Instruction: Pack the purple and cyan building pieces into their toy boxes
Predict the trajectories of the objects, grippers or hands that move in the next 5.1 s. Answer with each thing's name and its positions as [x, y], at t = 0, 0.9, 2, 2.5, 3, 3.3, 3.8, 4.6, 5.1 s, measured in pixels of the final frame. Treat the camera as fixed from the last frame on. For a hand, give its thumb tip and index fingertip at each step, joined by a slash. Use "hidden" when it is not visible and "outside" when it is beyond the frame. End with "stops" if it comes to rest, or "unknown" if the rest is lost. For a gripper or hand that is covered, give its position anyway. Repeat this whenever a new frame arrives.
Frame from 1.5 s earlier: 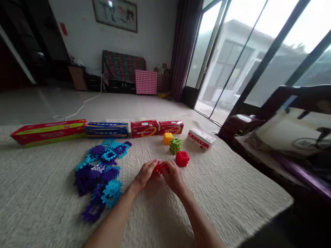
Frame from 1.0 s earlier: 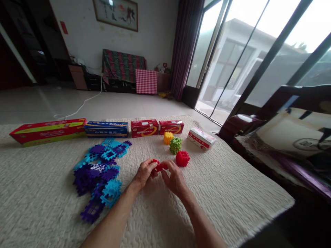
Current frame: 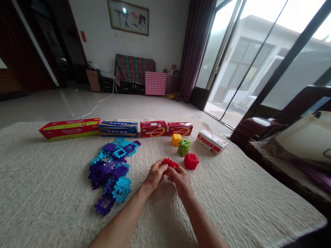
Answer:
red building piece: [170, 164] [168, 168] [193, 158] stops
small bunch of cyan building pieces: [122, 189] [122, 189] [122, 189] [122, 189] [122, 189] [122, 189] [123, 184] [128, 179] [136, 171]
left hand: [169, 165]/[169, 160] [169, 170]/[171, 161] [169, 167]/[169, 161] [157, 166]/[161, 160] [128, 172]/[129, 165] [126, 169]/[127, 165] [124, 166]/[127, 162] [117, 163]/[118, 156] [119, 164]/[123, 156]
right hand: [169, 166]/[169, 167] [173, 173]/[168, 163] [197, 157]/[192, 147] [165, 166]/[162, 163] [155, 162]/[152, 160] [145, 165]/[142, 163] [129, 176]/[126, 165] [132, 176]/[132, 163] [138, 166]/[140, 159]

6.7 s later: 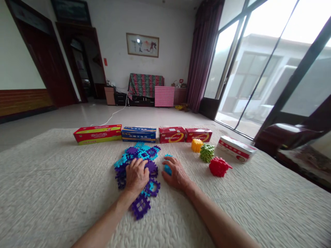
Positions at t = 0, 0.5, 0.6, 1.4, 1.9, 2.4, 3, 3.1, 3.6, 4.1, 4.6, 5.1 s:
small bunch of cyan building pieces: [168, 164] [169, 164] [170, 163] [170, 164] [169, 164] [176, 158] [173, 162] stops
solid cyan building piece: hidden [144, 145] [144, 145] [148, 149] [153, 150] [160, 148] [166, 154] stops
cyan frame building piece: hidden hidden hidden hidden hidden hidden [132, 151] [132, 152] [133, 152] [144, 143] hidden hidden
left hand: [146, 167]/[148, 161] [139, 146]/[139, 142] [141, 145]/[141, 143] [149, 153]/[147, 145] [151, 151]/[153, 145] [158, 147]/[159, 141] [131, 152]/[133, 148] [130, 153]/[132, 148] [133, 152]/[134, 147] [139, 146]/[141, 142] [136, 149]/[139, 147] [126, 163]/[127, 158]
right hand: [165, 172]/[163, 165] [165, 171]/[163, 166] [165, 171]/[163, 167] [166, 172]/[163, 166] [165, 171]/[163, 166] [171, 165]/[171, 157] [170, 167]/[166, 163] [170, 167]/[166, 163] [170, 166]/[166, 163] [169, 165]/[166, 157] [166, 170]/[162, 168] [167, 168]/[164, 166]

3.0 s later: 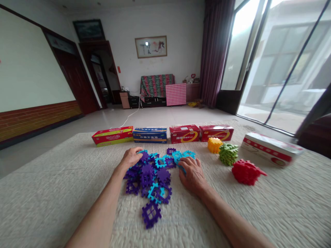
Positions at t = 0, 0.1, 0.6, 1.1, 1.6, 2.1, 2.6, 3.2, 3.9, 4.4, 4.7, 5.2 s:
cyan frame building piece: [142, 153] [143, 153] [143, 154] [153, 144] hidden hidden hidden hidden hidden hidden hidden hidden
cluster of cyan building pieces: hidden hidden hidden hidden hidden [125, 166] [122, 164] [121, 160] [115, 160] [120, 161] [139, 162] [157, 165]
left hand: [141, 154]/[143, 150] [140, 155]/[142, 150] [143, 154]/[144, 148] [148, 148]/[150, 143] [145, 151]/[148, 149] [136, 165]/[137, 160] [131, 162]/[135, 157] [128, 160]/[132, 155] [126, 155]/[131, 152] [133, 152]/[139, 151] [154, 151]/[155, 149] [172, 157]/[169, 148]
right hand: [182, 170]/[177, 166] [182, 170]/[177, 166] [182, 169]/[177, 166] [181, 168]/[176, 159] [177, 174]/[173, 171] [179, 172]/[175, 169] [146, 162]/[141, 162] [144, 162]/[139, 158] [135, 161]/[133, 153] [136, 167]/[135, 153] [153, 166]/[151, 153] [166, 167]/[164, 154]

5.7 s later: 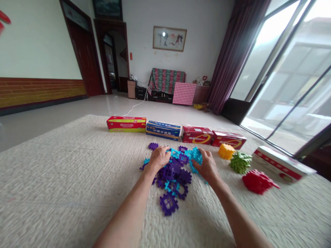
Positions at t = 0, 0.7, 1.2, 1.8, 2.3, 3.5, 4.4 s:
cluster of cyan building pieces: [196, 157] [197, 161] [197, 161] [197, 161] [197, 161] [207, 160] [208, 165]
left hand: [169, 152]/[171, 150] [166, 158]/[170, 154] [167, 155]/[173, 155] [163, 155]/[168, 152] [166, 152]/[171, 151] [181, 152]/[183, 149] [200, 159]/[198, 156]
right hand: [194, 159]/[197, 148] [179, 165]/[178, 162] [169, 175]/[167, 165] [172, 201]/[170, 169] [167, 186]/[165, 171] [194, 171]/[193, 165] [206, 161]/[205, 156]

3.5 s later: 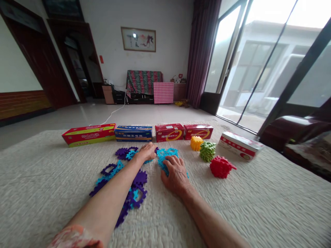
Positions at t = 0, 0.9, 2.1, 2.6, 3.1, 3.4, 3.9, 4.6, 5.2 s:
cluster of cyan building pieces: [168, 158] [172, 162] [173, 167] stops
cyan frame building piece: hidden hidden [170, 153] [170, 152] [174, 149] [178, 150] [178, 149] stops
left hand: [154, 153]/[156, 150] [171, 156]/[170, 154] [168, 157]/[170, 157] [161, 152]/[165, 151] [163, 151]/[166, 151] [163, 151]/[166, 151] [160, 150]/[164, 149] [151, 149]/[153, 146] [152, 148]/[154, 147]
right hand: [163, 171]/[162, 165] [175, 158]/[175, 153] [174, 159]/[172, 158] [172, 157]/[171, 150] [175, 151]/[171, 150] [180, 149]/[180, 142] [178, 152]/[177, 147] [169, 158]/[172, 162] [170, 159]/[171, 162]

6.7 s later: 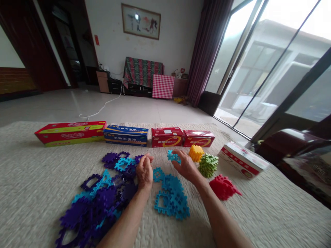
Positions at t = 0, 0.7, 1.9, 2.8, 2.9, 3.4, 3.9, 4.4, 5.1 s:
cyan frame building piece: [158, 174] [158, 174] [158, 174] [161, 169] [160, 169] [158, 171] [159, 171] [173, 156] [173, 157]
right hand: [175, 162]/[171, 154] [179, 163]/[175, 152] [163, 170]/[162, 162] [160, 174]/[159, 161] [158, 176]/[158, 161] [154, 177]/[155, 169] [158, 175]/[158, 166] [172, 159]/[173, 151] [170, 159]/[174, 151]

